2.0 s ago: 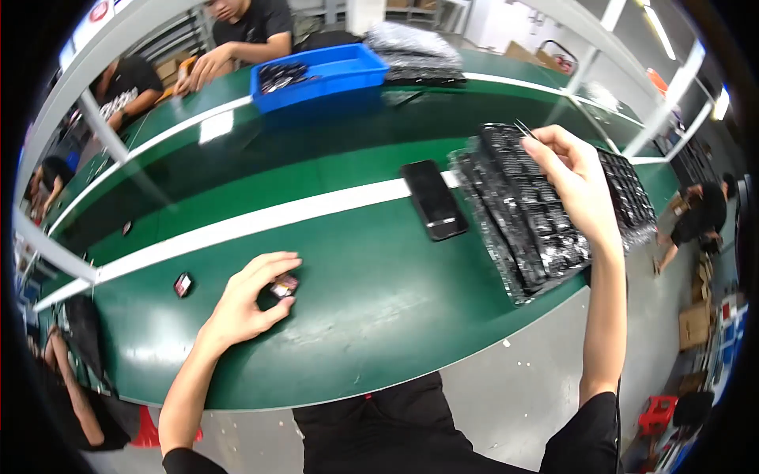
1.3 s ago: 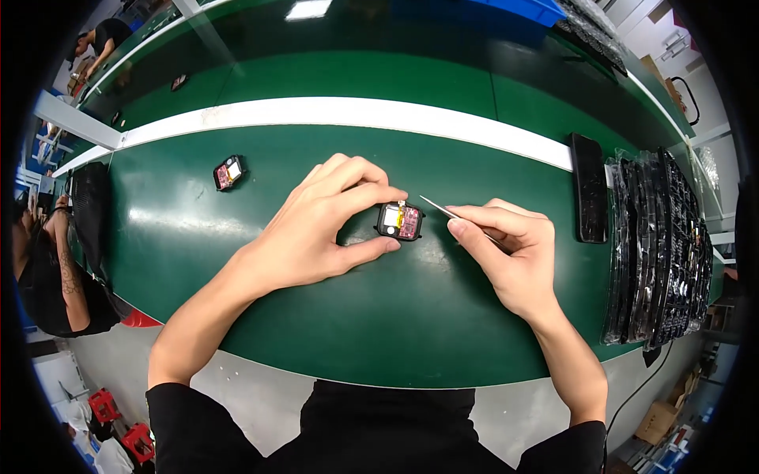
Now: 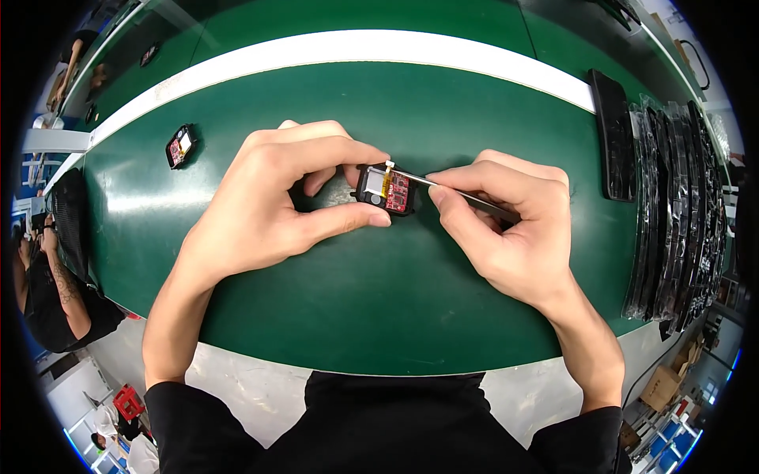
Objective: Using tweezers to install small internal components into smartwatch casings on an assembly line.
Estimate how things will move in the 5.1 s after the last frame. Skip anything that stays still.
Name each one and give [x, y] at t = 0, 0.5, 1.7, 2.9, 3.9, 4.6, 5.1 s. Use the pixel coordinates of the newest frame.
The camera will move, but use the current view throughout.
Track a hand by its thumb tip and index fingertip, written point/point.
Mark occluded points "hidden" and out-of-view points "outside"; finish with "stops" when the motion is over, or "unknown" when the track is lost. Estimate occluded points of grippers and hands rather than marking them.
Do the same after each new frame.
metal tweezers: [451, 192] [440, 194] [442, 207] [424, 203] [726, 163] [697, 186] [470, 153]
open black smartwatch casing: [385, 190] [382, 190] [373, 206] [388, 208] hidden hidden hidden
open black smartwatch casing: [148, 55] [148, 55] [148, 55] [148, 55] hidden [388, 172] [382, 176]
left hand: [364, 226]/[378, 164] [369, 223]/[375, 168] [356, 241]/[375, 184] [353, 242]/[398, 158] [230, 23]/[229, 6] [396, 208]/[444, 137] [379, 218]/[400, 124]
right hand: [444, 195]/[436, 185] [442, 200]/[432, 176] [439, 207]/[431, 197] [394, 241]/[404, 186] [718, 158]/[721, 163] [697, 217]/[685, 170] [468, 169]/[461, 158]

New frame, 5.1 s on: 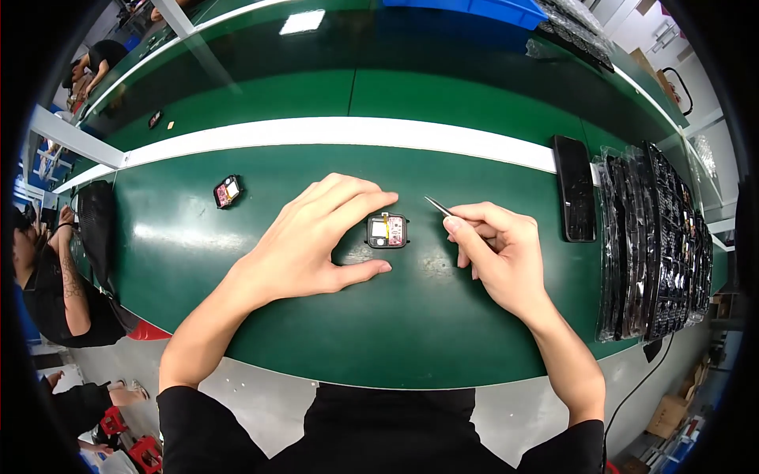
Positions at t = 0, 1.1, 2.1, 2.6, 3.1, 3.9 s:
metal tweezers: [451, 214] [441, 254] [427, 245] [437, 256] [436, 261] [441, 239]
open black smartwatch casing: [387, 231] [393, 249] [393, 244] [384, 254] stops
left hand: [383, 262]/[400, 194] [379, 278]/[393, 227] [388, 268]/[388, 228] [366, 285]/[382, 234] [373, 285]/[386, 241] [374, 281]/[390, 235]
right hand: [449, 226]/[444, 218] [437, 256]/[435, 247] [433, 250]/[429, 234] [434, 258]/[429, 247] [432, 262]/[429, 253] [440, 246]/[437, 235]

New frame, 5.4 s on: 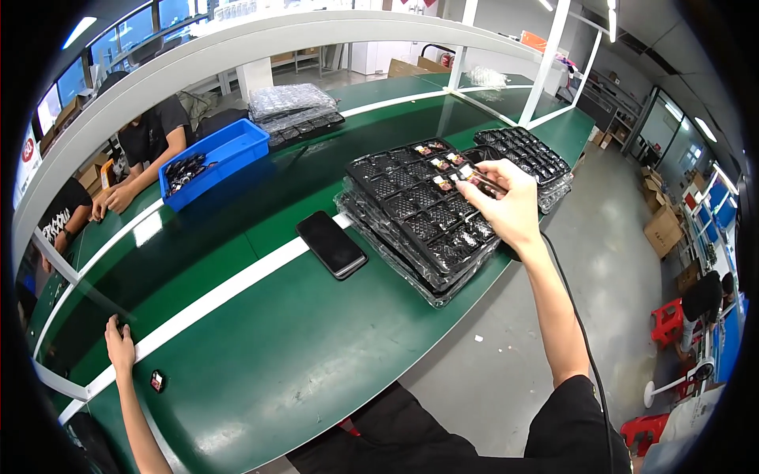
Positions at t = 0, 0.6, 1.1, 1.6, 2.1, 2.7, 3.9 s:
metal tweezers: [487, 182] [519, 198] [353, 312] [250, 332] [262, 343] [261, 349] [259, 352]
open black smartwatch casing: [467, 174] [493, 191] hidden hidden hidden hidden hidden
open black smartwatch casing: [121, 327] [129, 322] [215, 360] [202, 358] [204, 352] [211, 354] [211, 359]
left hand: [124, 328]/[115, 314] [136, 317]/[128, 305] [251, 371]/[231, 331] [245, 374]/[231, 341] [246, 379]/[231, 350] [246, 384]/[234, 354] [242, 391]/[232, 361]
right hand: [460, 187]/[474, 172] [505, 203]/[515, 199] [341, 326]/[335, 312] [251, 339]/[248, 337] [261, 345]/[255, 341] [259, 353]/[253, 351] [261, 355]/[250, 349]

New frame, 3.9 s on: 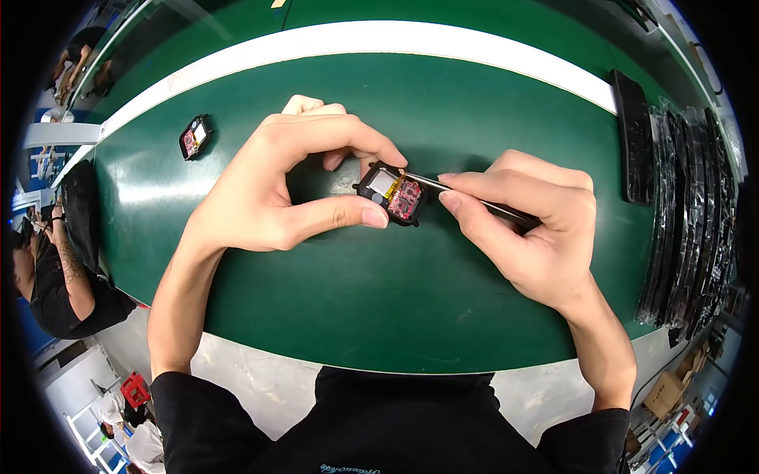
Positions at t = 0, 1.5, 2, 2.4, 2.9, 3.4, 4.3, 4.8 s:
metal tweezers: [463, 196] [462, 203] [458, 201] [458, 205] [458, 209] [464, 170] [614, 310] [719, 291]
open black smartwatch casing: [393, 193] [390, 197] [387, 198] [387, 199] [385, 200] [394, 189] [600, 294] [719, 275]
open black smartwatch casing: [196, 137] [196, 137] [196, 137] [196, 137] [196, 137] [196, 137] [196, 137] [199, 123]
left hand: [369, 235]/[386, 168] [376, 232]/[386, 177] [372, 236]/[383, 177] [371, 232]/[382, 177] [373, 233]/[383, 178] [374, 229]/[400, 164] [224, 97]/[190, 79] [215, 118]/[203, 95]
right hand: [457, 199]/[450, 180] [451, 205]/[442, 189] [447, 205]/[440, 190] [450, 206]/[443, 199] [454, 210]/[451, 203] [453, 182]/[452, 158] [580, 319]/[624, 269] [716, 278]/[719, 279]

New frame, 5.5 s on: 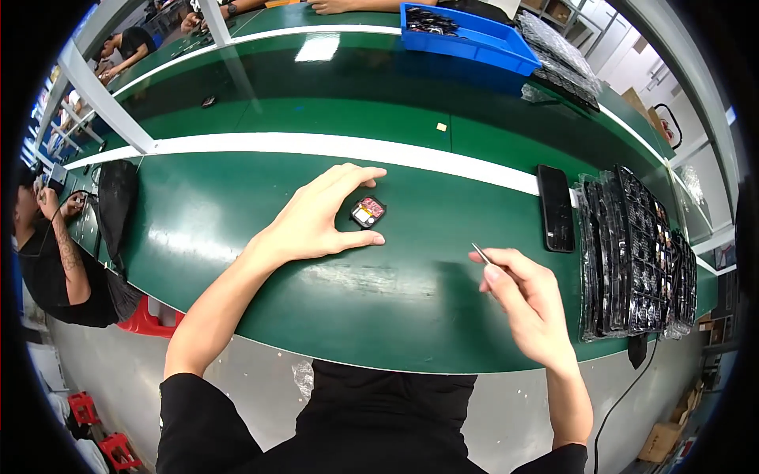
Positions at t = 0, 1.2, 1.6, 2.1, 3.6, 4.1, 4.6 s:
metal tweezers: [487, 262] [417, 242] [418, 237] [414, 240] [407, 239] [412, 241] [413, 243]
open black smartwatch casing: [368, 212] [378, 234] [376, 234] [376, 232] [379, 230] [372, 234] [372, 236]
left hand: [376, 242]/[382, 175] [363, 257]/[381, 220] [361, 258]/[380, 224] [361, 256]/[380, 220] [361, 254]/[374, 219] [355, 259]/[371, 223] [356, 260]/[371, 227]
right hand: [492, 270]/[478, 259] [409, 242]/[407, 238] [414, 238]/[415, 237] [407, 239]/[407, 235] [408, 243]/[406, 229] [407, 243]/[405, 236] [409, 245]/[407, 241]

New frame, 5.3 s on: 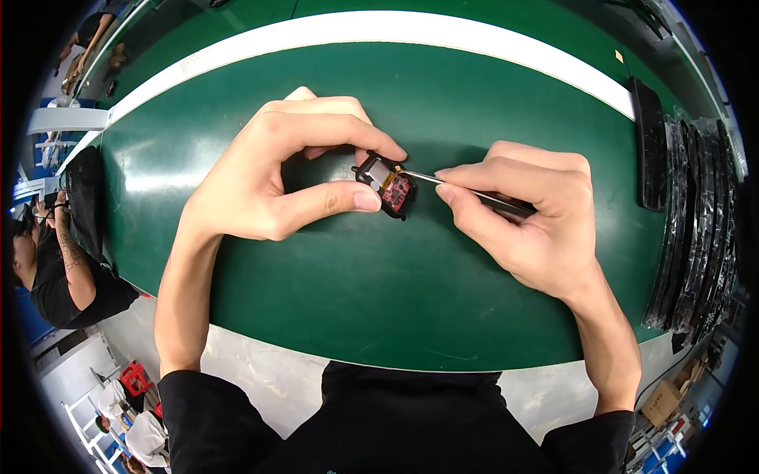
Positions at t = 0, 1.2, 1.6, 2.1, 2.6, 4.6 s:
metal tweezers: [463, 190] hidden [462, 191] [458, 192] [459, 191] [484, 136]
open black smartwatch casing: [385, 185] [388, 190] [387, 189] [384, 191] [386, 189] [280, 98]
left hand: [363, 222]/[387, 157] [373, 228]/[387, 167] [369, 229]/[390, 164] [368, 229]/[386, 167] [368, 227]/[385, 167] outside

